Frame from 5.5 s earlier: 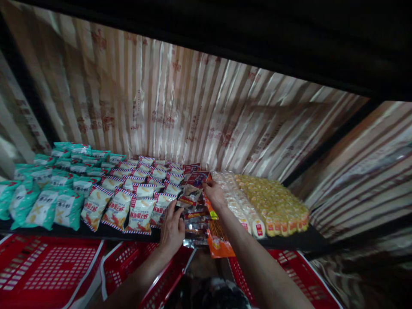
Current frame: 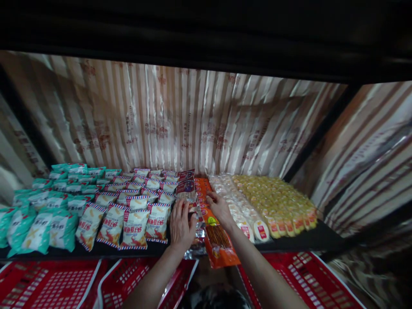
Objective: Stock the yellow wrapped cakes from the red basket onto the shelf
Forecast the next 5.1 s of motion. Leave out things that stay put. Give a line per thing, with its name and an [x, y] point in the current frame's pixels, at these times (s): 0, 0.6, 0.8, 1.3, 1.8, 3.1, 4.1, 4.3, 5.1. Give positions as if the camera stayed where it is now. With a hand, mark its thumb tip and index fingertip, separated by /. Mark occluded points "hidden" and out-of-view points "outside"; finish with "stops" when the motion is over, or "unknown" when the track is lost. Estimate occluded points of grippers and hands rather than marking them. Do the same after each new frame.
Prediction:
left hand: [192, 215]/[189, 203] [208, 260]/[216, 242] [215, 285]/[225, 268] outside outside outside outside outside/[18, 244] [3, 269]/[31, 246]
right hand: [207, 197]/[205, 193] [213, 223]/[209, 216] [218, 241]/[214, 235] outside outside outside [54, 238]/[64, 225] [52, 237]/[65, 223] [77, 235]/[87, 222]

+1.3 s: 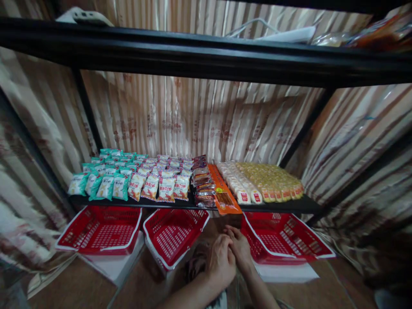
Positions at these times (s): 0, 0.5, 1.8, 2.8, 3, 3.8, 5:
left hand: [227, 253]/[237, 248] [196, 293]/[207, 286] [83, 253]/[98, 239] [81, 208]/[90, 197] [89, 204]/[99, 192] [95, 203]/[105, 194] [119, 214]/[129, 206]
right hand: [228, 230]/[225, 228] [201, 258]/[199, 255] [118, 220]/[117, 219] [120, 190]/[123, 184] [120, 188]/[123, 183] [132, 190]/[136, 184] [156, 193]/[159, 184]

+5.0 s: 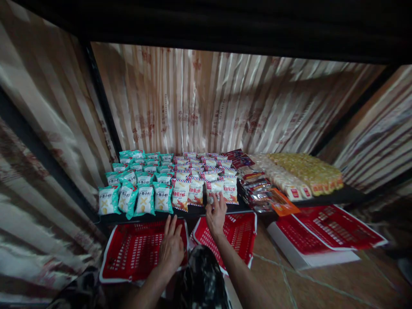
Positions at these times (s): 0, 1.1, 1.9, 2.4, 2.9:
left hand: [176, 239]/[181, 225] [210, 223]/[217, 210] [214, 227]/[218, 214] unknown
right hand: [211, 206]/[211, 194] [226, 208]/[223, 197] [235, 203]/[234, 192] [229, 212]/[224, 202] [210, 201]/[202, 192]

